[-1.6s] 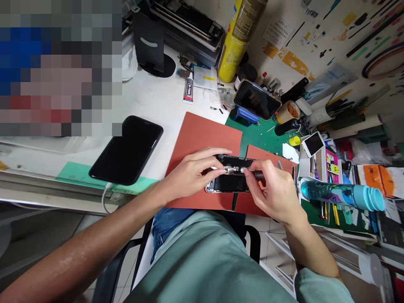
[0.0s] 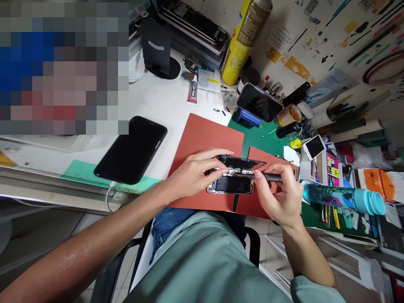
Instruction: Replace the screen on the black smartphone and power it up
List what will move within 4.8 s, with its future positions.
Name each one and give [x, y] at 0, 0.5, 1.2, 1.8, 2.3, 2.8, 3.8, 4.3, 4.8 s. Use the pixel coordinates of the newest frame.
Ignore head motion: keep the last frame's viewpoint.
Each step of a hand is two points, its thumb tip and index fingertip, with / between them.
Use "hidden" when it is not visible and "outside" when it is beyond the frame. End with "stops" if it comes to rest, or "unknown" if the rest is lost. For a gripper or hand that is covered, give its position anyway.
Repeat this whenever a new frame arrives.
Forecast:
gray precision screwdriver: [263, 176] [257, 176] [250, 178] [248, 178] [242, 175] [245, 172] [252, 175] [262, 175] [261, 173]
right hand: [259, 175]/[266, 174] [249, 175]/[255, 176] [245, 179]/[245, 175] [244, 181]/[244, 178] [239, 178]/[239, 176] [241, 174]/[241, 172] [247, 175]/[250, 173] [263, 171]/[271, 172] [258, 172]/[265, 172]

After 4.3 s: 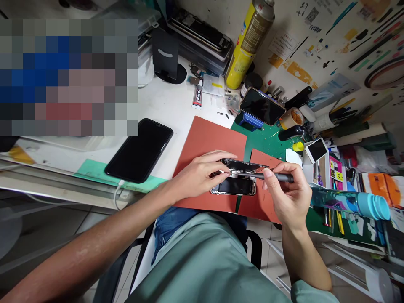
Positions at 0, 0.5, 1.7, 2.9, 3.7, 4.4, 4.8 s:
gray precision screwdriver: [264, 176] [263, 174] [255, 173] [246, 169] [246, 169] [246, 170] [270, 176]
left hand: [228, 173]/[231, 178] [226, 168]/[229, 174] [226, 167]/[229, 171] [222, 166]/[227, 173] [224, 166]/[229, 173] stops
right hand: [265, 172]/[272, 173] [260, 173]/[267, 173] [248, 171]/[253, 172] [241, 170]/[242, 170] [242, 170]/[244, 169] [242, 172]/[244, 170] [268, 172]/[276, 172]

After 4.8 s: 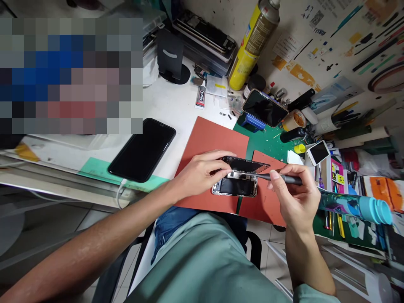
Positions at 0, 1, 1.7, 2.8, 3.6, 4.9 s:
gray precision screwdriver: [273, 178] [304, 191] [289, 191] stops
black phone screen assembly: [245, 165] [244, 165] [248, 173] [249, 172] [251, 173] [253, 171]
left hand: [229, 169]/[233, 174] [227, 170]/[231, 173] [228, 176]/[233, 179] [263, 159]/[265, 160] [265, 159]/[268, 160] [276, 150]/[273, 147]
right hand: [270, 174]/[279, 174] [301, 193]/[308, 196] [270, 179]/[266, 169] [263, 182]/[262, 176] [265, 182]/[260, 178] [267, 181]/[263, 177]

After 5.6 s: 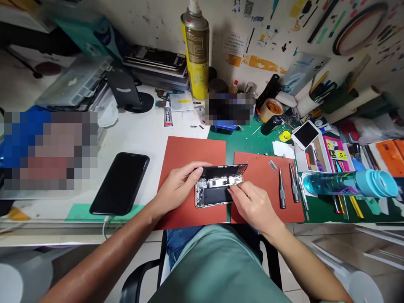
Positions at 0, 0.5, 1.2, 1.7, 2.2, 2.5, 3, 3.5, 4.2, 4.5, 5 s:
black phone screen assembly: [223, 172] [221, 173] [215, 173] [214, 172] [214, 172] [214, 173] [214, 173] [214, 173] [218, 171] [214, 170] [215, 171]
small metal connector bracket: [218, 181] [218, 181] [218, 181] [220, 182] [220, 181] [220, 181] [220, 182] [222, 182] [263, 171] stops
left hand: [203, 169]/[210, 167] [201, 170]/[212, 168] [192, 164]/[211, 167] [191, 164]/[211, 165] [191, 164]/[210, 168] [192, 164]/[210, 167] [191, 164]/[210, 166] [195, 166]/[210, 169] [205, 173]/[207, 171] [203, 173]/[202, 170] unknown
right hand: [236, 189]/[231, 188] [226, 190]/[217, 186] [226, 189]/[219, 188] [226, 184]/[222, 187] [225, 182]/[222, 188] [225, 182]/[223, 188] [224, 187]/[219, 189] [221, 194]/[215, 188] [265, 179]/[266, 179] [297, 189]/[294, 198] [312, 194]/[305, 193]

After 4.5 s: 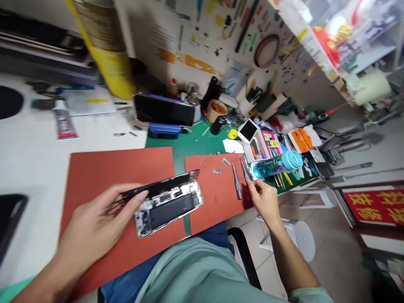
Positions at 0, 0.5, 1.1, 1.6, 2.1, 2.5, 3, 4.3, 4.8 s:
black phone screen assembly: [161, 185] [162, 186] [164, 187] [172, 185] [167, 187] stops
thin black spudger: hidden [254, 175] [244, 168] [247, 178] [217, 191] [203, 189] [199, 190] [202, 193] [203, 210]
right hand: [249, 180]/[249, 188] [261, 180]/[256, 181] [248, 174]/[246, 177] [250, 183]/[247, 180] [226, 184]/[225, 186] [207, 186]/[209, 186] [202, 187]/[206, 186] [206, 189]/[210, 189] [209, 193]/[214, 187]

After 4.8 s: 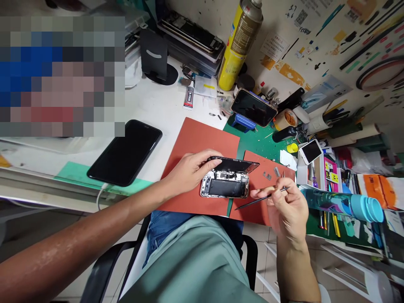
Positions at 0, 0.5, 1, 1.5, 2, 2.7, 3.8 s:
black phone screen assembly: [234, 165] [232, 164] [231, 164] [232, 164] [230, 160] [227, 178] [162, 199]
thin black spudger: [260, 199] [232, 182] [233, 189] [233, 183] [255, 185] [263, 200] [247, 186]
left hand: [221, 160]/[222, 161] [220, 159]/[223, 161] [219, 159]/[223, 161] [220, 161]/[224, 162] [219, 155]/[222, 156] [199, 150]/[227, 159] [171, 202]/[161, 171]
right hand: [276, 188]/[274, 185] [227, 182]/[220, 181] [229, 186]/[219, 179] [226, 179]/[220, 181] [246, 173]/[244, 169] [250, 186]/[242, 190] [232, 198]/[238, 191]

